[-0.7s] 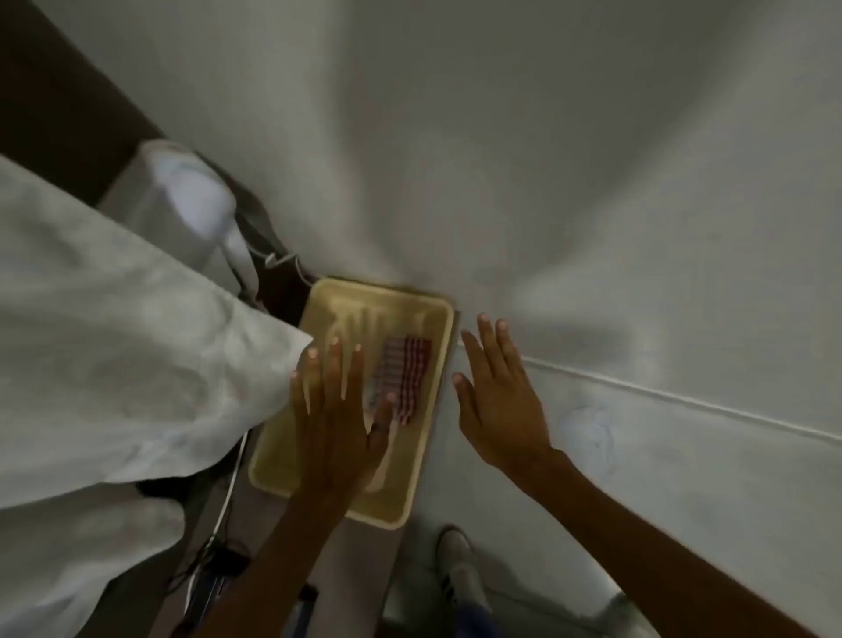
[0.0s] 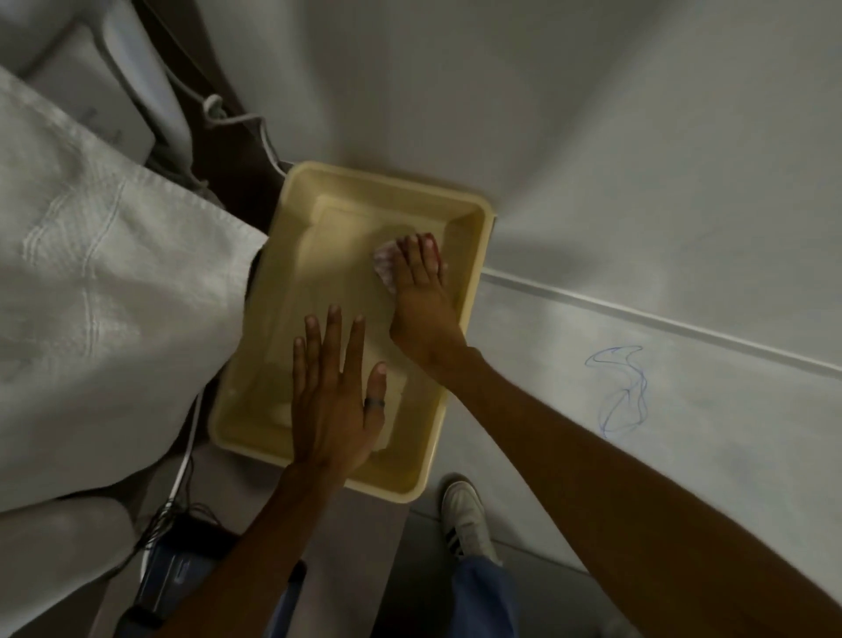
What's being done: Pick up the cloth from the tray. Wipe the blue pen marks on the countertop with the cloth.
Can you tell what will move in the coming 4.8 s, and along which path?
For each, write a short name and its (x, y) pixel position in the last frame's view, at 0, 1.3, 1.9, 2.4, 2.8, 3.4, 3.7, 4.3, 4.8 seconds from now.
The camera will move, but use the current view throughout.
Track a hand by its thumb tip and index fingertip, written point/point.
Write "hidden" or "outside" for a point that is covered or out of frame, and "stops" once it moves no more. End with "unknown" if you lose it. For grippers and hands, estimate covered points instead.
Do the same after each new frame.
red and white checkered cloth: (407, 267) (643, 446) (607, 439) (634, 438) (641, 427) (637, 413) (646, 414) (645, 407) (646, 383)
left hand: (377, 365)/(349, 316) (566, 431)/(559, 401) stops
right hand: (410, 313)/(404, 242) (621, 460)/(633, 433) (590, 455)/(598, 428) (608, 447)/(619, 422) (625, 438)/(630, 412) (620, 418)/(633, 395) (616, 412)/(632, 391) (620, 410)/(631, 386) (631, 386)/(639, 361)

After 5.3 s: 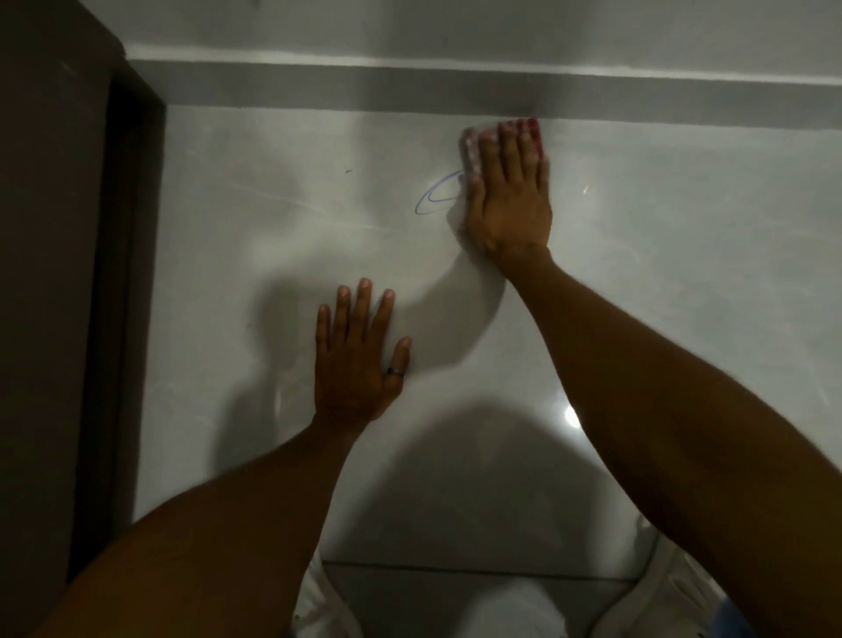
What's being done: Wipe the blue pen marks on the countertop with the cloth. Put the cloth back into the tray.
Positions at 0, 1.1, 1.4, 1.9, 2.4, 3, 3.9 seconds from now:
red and white checkered cloth: (504, 154) (410, 208) (432, 238) (561, 207) (452, 260) (463, 378) hidden
left hand: (400, 335)/(378, 286) (400, 335)/(378, 287) (400, 335)/(380, 287) (401, 335)/(379, 286) (399, 337)/(379, 289) (396, 338)/(395, 383) unknown
right hand: (467, 172)/(487, 126) (396, 247)/(389, 198) (416, 273)/(418, 221) (541, 243)/(541, 195) (439, 301)/(432, 251) (491, 326)/(452, 325) unknown

